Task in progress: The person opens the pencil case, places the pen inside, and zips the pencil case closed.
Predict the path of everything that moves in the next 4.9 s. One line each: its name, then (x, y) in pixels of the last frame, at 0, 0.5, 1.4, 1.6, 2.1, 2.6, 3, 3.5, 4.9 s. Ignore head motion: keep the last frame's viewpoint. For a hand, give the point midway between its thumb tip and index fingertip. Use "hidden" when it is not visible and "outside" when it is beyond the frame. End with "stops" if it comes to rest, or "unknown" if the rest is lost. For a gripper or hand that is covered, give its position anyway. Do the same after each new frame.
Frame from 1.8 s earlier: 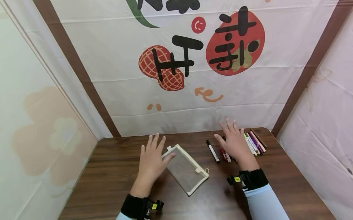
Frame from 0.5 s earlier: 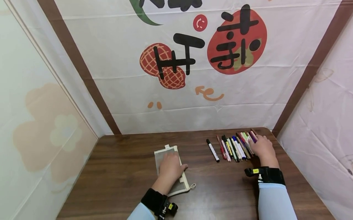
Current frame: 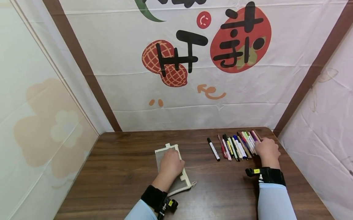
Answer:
mesh pencil case: (173, 169) (172, 170) (174, 158) (174, 158) (175, 158) (177, 155) (178, 156) (181, 158) (182, 158)
cream pen: (256, 136) (259, 138) (261, 135) (261, 134) (251, 128) (224, 122) (200, 133) (183, 145) hidden
left hand: (171, 160) (169, 162) (162, 150) (161, 150) (162, 149) (163, 147) (165, 148) (168, 150) (168, 149)
right hand: (253, 141) (255, 144) (258, 140) (258, 139) (247, 131) (218, 123) (194, 130) (177, 143) (232, 130)

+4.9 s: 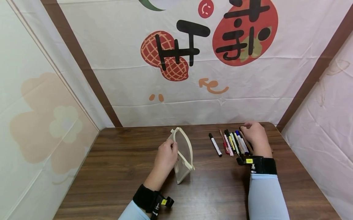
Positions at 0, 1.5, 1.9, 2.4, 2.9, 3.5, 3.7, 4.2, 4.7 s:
brown pen: hidden hidden (265, 135) (262, 129) (247, 129) (212, 127) (204, 130) (185, 143) (179, 145)
right hand: (235, 126) (258, 140) (258, 140) (257, 132) (241, 124) (205, 119) (196, 122) (177, 134) (171, 142)

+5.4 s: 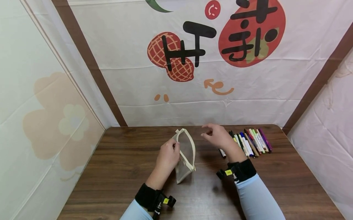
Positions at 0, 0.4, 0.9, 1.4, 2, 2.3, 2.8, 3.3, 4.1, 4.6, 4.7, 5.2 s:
magenta pen: (266, 139) (266, 139) (266, 139) (266, 139) (261, 133) (261, 133) (262, 130) (247, 131) (210, 129) (190, 145) (188, 146) hidden
right hand: (194, 131) (219, 125) (245, 128) (256, 134) (257, 137) (257, 137) (260, 131) (245, 122) (205, 122) (184, 136) (182, 138) (180, 141)

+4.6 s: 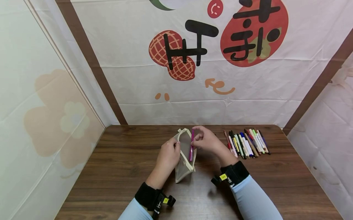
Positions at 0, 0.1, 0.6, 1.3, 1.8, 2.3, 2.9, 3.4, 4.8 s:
white pen with reddish-brown cap: (262, 141) (262, 141) (262, 141) (262, 141) (262, 141) (262, 141) (262, 141) (260, 136) (225, 126)
right hand: (185, 135) (183, 137) (181, 140) (212, 125) (233, 126) (253, 134) (253, 137) (256, 141) (220, 120)

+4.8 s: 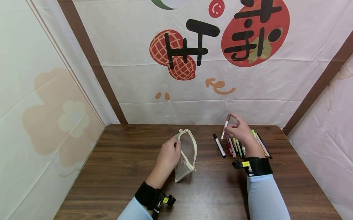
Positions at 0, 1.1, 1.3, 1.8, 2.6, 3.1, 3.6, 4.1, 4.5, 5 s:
white pen with reddish-brown cap: (226, 126) (190, 147) hidden hidden hidden hidden hidden hidden hidden hidden
blue pen: (265, 146) (265, 146) (265, 146) (265, 146) hidden hidden hidden (260, 136) (260, 134) (248, 134)
right hand: (220, 120) (182, 139) (181, 140) (197, 130) (241, 129) (253, 136) (254, 138) (253, 140) (255, 135) (242, 122)

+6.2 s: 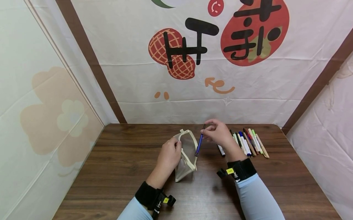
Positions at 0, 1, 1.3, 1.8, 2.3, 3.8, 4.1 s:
right hand: (195, 128) (182, 139) (191, 133) (210, 126) (233, 126) (251, 138) (252, 139)

